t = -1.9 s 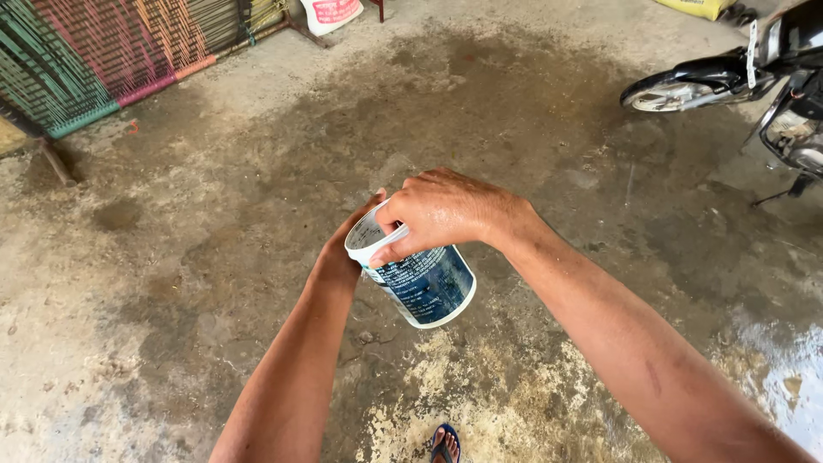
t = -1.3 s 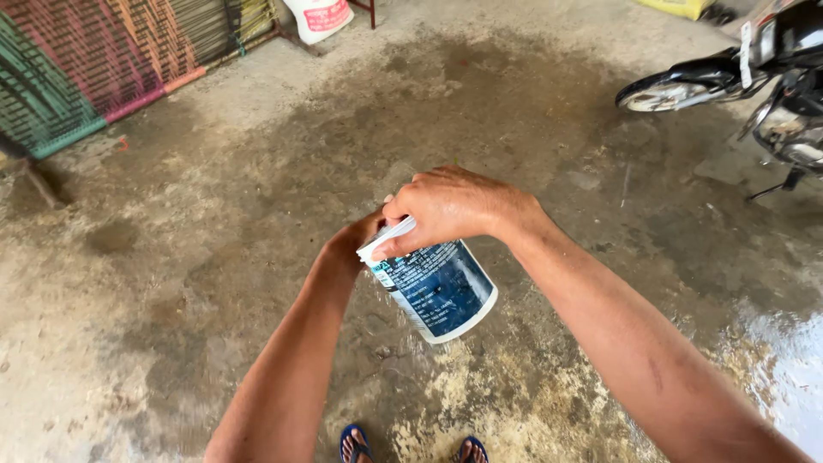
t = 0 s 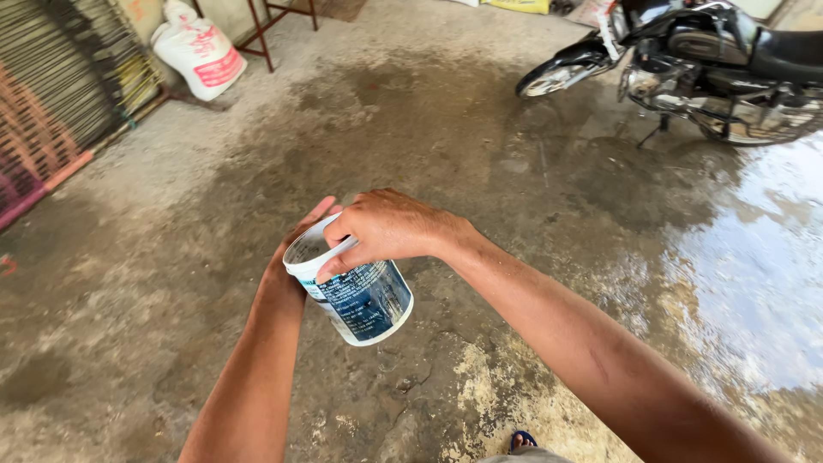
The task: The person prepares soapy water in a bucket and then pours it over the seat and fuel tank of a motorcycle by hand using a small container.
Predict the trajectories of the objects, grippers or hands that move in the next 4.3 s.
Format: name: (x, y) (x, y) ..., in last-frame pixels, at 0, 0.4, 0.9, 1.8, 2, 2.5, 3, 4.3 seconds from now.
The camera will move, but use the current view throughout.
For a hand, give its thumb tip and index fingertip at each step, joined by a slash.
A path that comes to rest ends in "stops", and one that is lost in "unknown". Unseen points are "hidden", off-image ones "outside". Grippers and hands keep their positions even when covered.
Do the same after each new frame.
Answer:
small white plastic container with blue label: (352, 284) (400, 279) (382, 248) (349, 204) (339, 201) (326, 194) (294, 168) (422, 170)
left hand: (333, 209)/(351, 215) (367, 206)/(384, 213) (322, 207)/(343, 206) (325, 185)/(334, 183) (311, 183)/(318, 180) (322, 175)/(332, 177) (293, 146)/(310, 145) (402, 123)/(422, 134)
right hand: (329, 282)/(360, 257) (361, 268)/(384, 245) (350, 241)/(370, 218) (328, 207)/(338, 184) (317, 203)/(330, 182) (280, 167)/(297, 160) (266, 151)/(286, 138) (388, 134)/(410, 133)

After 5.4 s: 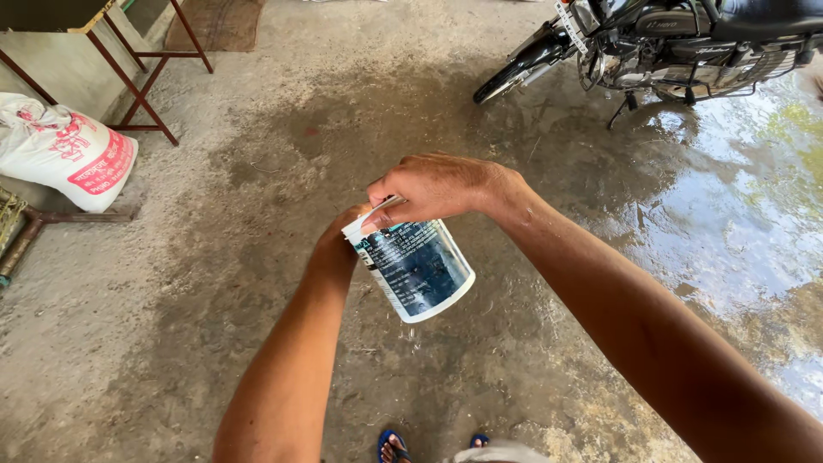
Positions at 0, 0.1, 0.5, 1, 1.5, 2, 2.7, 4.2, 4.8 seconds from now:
small white plastic container with blue label: (411, 261) (394, 251) (381, 228) (392, 195) (411, 179) (457, 144) (404, 85) (396, 54) (453, 50)
left hand: (391, 197)/(406, 200) (381, 185)/(396, 187) (371, 165)/(387, 168) (391, 149)/(408, 151) (393, 149)/(386, 154) (435, 105)/(436, 118) (409, 50)/(419, 70) (393, 24)/(415, 48) (434, 28)/(463, 55)
right hand: (370, 233)/(382, 217) (349, 225)/(359, 209) (337, 200)/(351, 190) (361, 179)/(388, 166) (359, 168)/(386, 152) (407, 125)/(429, 114) (368, 60)/(400, 67) (363, 20)/(389, 32) (429, 8)/(444, 25)

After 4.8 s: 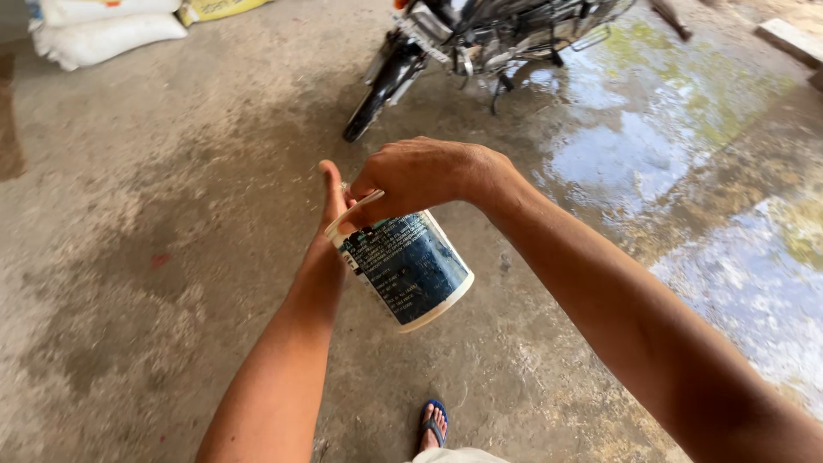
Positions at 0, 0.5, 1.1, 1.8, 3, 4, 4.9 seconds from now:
small white plastic container with blue label: (404, 264) (467, 228) (422, 226) (247, 222) (230, 141) (255, 59) (237, 62)
left hand: (338, 167)/(388, 182) (422, 150)/(456, 158) (414, 149)/(438, 155) (262, 144)/(287, 147) (253, 97)/(270, 101) (277, 44)/(292, 48) (259, 29)/(280, 38)
right hand: (347, 227)/(369, 214) (416, 194)/(438, 189) (371, 203)/(398, 186) (177, 193)/(223, 180) (157, 116)/(208, 107) (190, 24)/(232, 28) (184, 22)/(225, 27)

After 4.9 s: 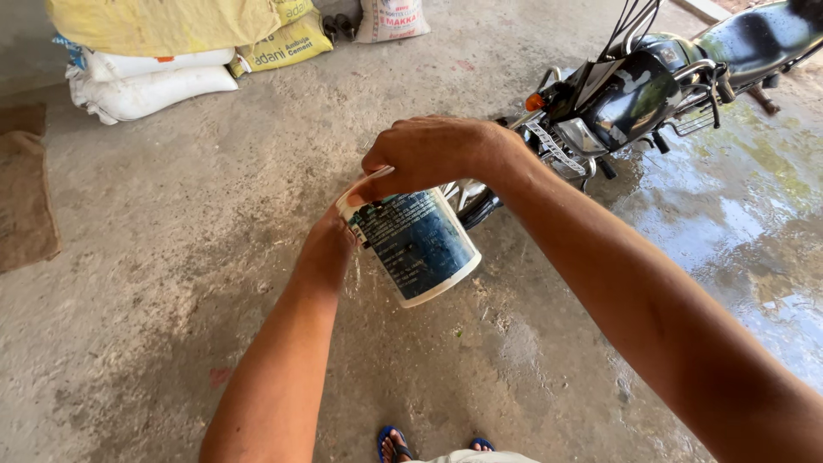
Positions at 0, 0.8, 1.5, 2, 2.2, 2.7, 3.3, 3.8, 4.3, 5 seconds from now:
small white plastic container with blue label: (411, 239) (336, 220) (427, 201) (500, 206) (498, 203) (452, 211) (430, 199) (416, 189) (391, 194) (367, 165)
left hand: (398, 159)/(416, 164) (329, 142)/(354, 149) (399, 132)/(424, 140) (481, 147)/(500, 152) (475, 140)/(496, 142) (409, 153)/(434, 153) (409, 133)/(431, 138) (410, 125)/(431, 131) (391, 111)/(412, 120) (358, 91)/(381, 102)
right hand: (359, 198)/(391, 187) (275, 184)/(302, 173) (376, 168)/(415, 158) (457, 172)/(491, 165) (467, 180)/(493, 167) (408, 165)/(422, 165) (392, 157)/(412, 155) (377, 148)/(398, 149) (352, 152)/(373, 154) (327, 125)/(354, 125)

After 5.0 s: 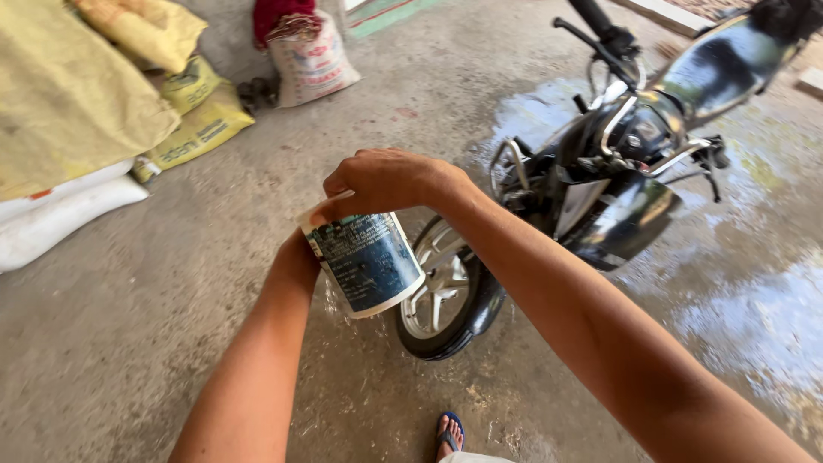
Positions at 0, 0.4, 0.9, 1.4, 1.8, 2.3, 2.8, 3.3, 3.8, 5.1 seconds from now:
small white plastic container with blue label: (364, 255) (364, 228) (339, 191) (326, 193) (320, 213) (326, 203) (508, 189) (577, 186) (638, 176) (766, 198)
left hand: (348, 169)/(372, 171) (329, 180)/(370, 172) (281, 210)/(335, 196) (256, 198)/(275, 195) (266, 208)/(263, 223) (259, 214)/(289, 215) (460, 159)/(485, 181) (547, 154)/(533, 167) (624, 139)/(617, 164) (755, 156)/(727, 176)
right hand: (316, 222)/(346, 210) (341, 201)/(360, 188) (350, 216)/(358, 198) (400, 157)/(377, 160) (377, 171)/(366, 169) (390, 149)/(381, 153) (577, 171)/(562, 158) (648, 199)/(636, 188) (690, 230)/(684, 216) (792, 255)/(784, 247)

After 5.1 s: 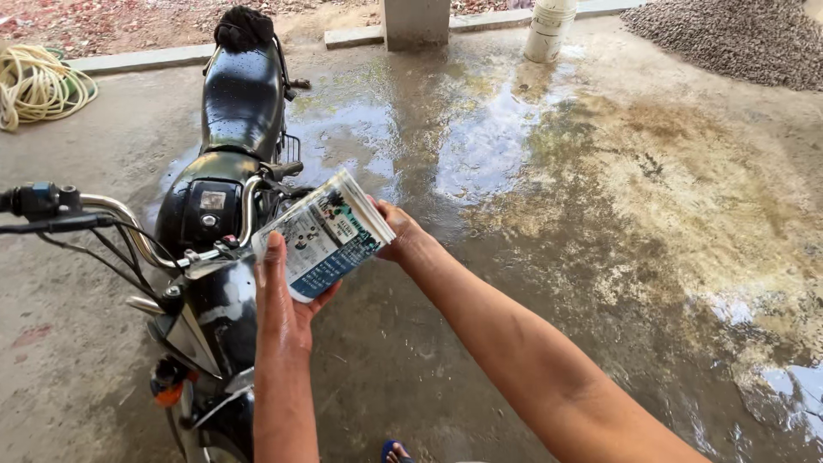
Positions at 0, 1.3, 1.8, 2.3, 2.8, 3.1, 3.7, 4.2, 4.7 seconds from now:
small white plastic container with blue label: (323, 238) (360, 143) (397, 107) (401, 92) (356, 79) (336, 75) (380, 54) (406, 32) (383, 10)
left hand: (275, 240)/(282, 236) (323, 138)/(332, 147) (361, 102)/(376, 117) (369, 80)/(381, 98) (316, 72)/(338, 86) (302, 63)/(316, 81) (356, 38)/(361, 60) (376, 20)/(389, 40) outside/(362, 17)
right hand: (375, 199)/(367, 202) (398, 141)/(381, 136) (415, 123)/(395, 121) (415, 103)/(405, 102) (388, 100)/(382, 97) (369, 100)/(353, 98) (396, 74)/(380, 71) (417, 56)/(403, 55) (402, 38)/(390, 37)

